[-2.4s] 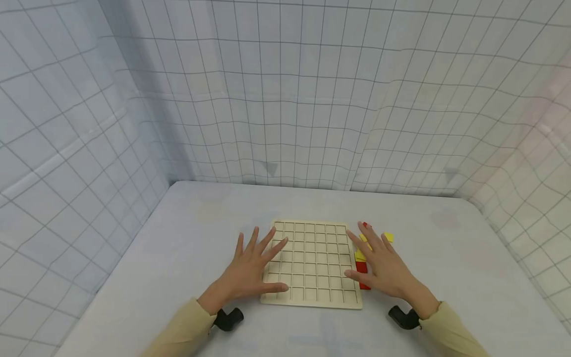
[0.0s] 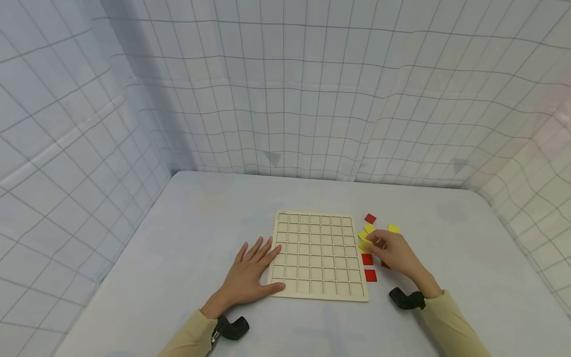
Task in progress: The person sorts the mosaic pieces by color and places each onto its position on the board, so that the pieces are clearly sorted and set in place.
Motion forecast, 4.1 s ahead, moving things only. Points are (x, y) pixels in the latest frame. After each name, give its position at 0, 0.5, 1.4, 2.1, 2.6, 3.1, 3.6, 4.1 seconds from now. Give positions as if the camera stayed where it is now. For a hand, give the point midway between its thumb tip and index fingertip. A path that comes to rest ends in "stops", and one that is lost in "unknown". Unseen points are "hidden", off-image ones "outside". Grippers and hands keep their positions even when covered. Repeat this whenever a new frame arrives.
yellow square mosaic tile: (366, 243) (337, 234) (308, 233) (296, 237) stops
right hand: (355, 246) (328, 235) (299, 232) (287, 235) stops

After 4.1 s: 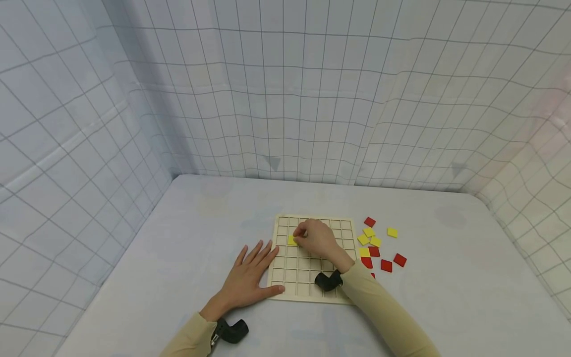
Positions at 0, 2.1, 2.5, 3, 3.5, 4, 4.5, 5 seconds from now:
right hand: (285, 238) (353, 250) (354, 251) (354, 251) (355, 251) (355, 251) (355, 252) (353, 246)

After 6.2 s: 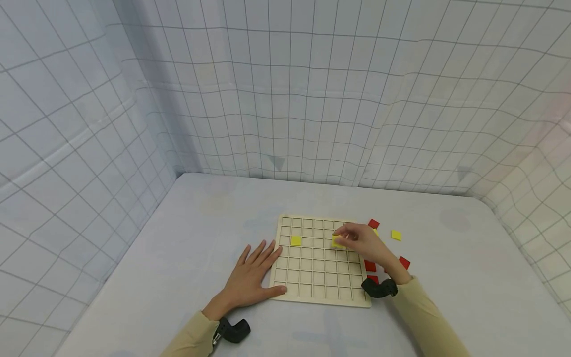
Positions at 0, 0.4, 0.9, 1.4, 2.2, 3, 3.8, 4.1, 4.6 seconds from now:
yellow square mosaic tile: (336, 240) (324, 238) (313, 239) (307, 241) stops
right hand: (325, 239) (314, 238) (304, 238) (299, 238) (299, 239) (299, 240) (310, 239) (325, 236) (351, 238)

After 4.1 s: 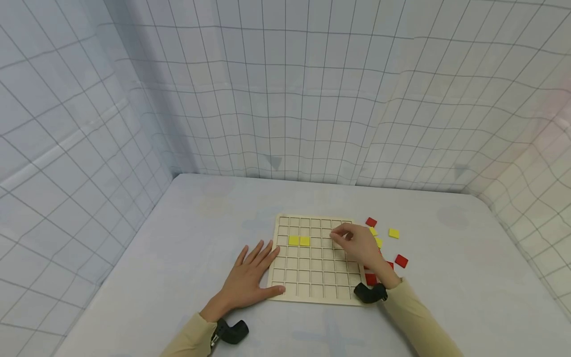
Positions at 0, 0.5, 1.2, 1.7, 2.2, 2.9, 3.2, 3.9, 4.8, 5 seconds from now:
yellow square mosaic tile: (365, 238) (365, 238) (365, 238) (365, 240) (365, 239) (364, 238) (357, 238) (329, 239) (316, 242) (315, 242)
right hand: (322, 236) (348, 237) (357, 241) (359, 243) (358, 241) (356, 238) (349, 239) (322, 238) (309, 240) (309, 240)

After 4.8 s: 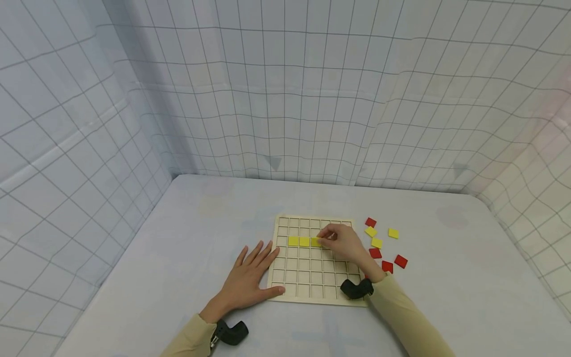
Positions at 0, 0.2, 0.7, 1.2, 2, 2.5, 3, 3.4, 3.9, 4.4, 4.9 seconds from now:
right hand: (309, 241) (309, 241) (309, 240) (309, 239) (309, 241) (310, 241) (318, 240) (337, 237) (360, 231) stops

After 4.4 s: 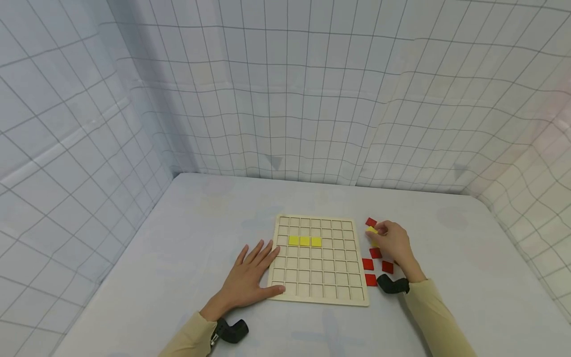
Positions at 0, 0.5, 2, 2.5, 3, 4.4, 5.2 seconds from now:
yellow square mosaic tile: (371, 230) (370, 232) (365, 232) (347, 235) (333, 239) (327, 242) (326, 242)
right hand: (364, 232) (362, 234) (358, 230) (341, 234) (325, 238) (320, 240) (320, 241)

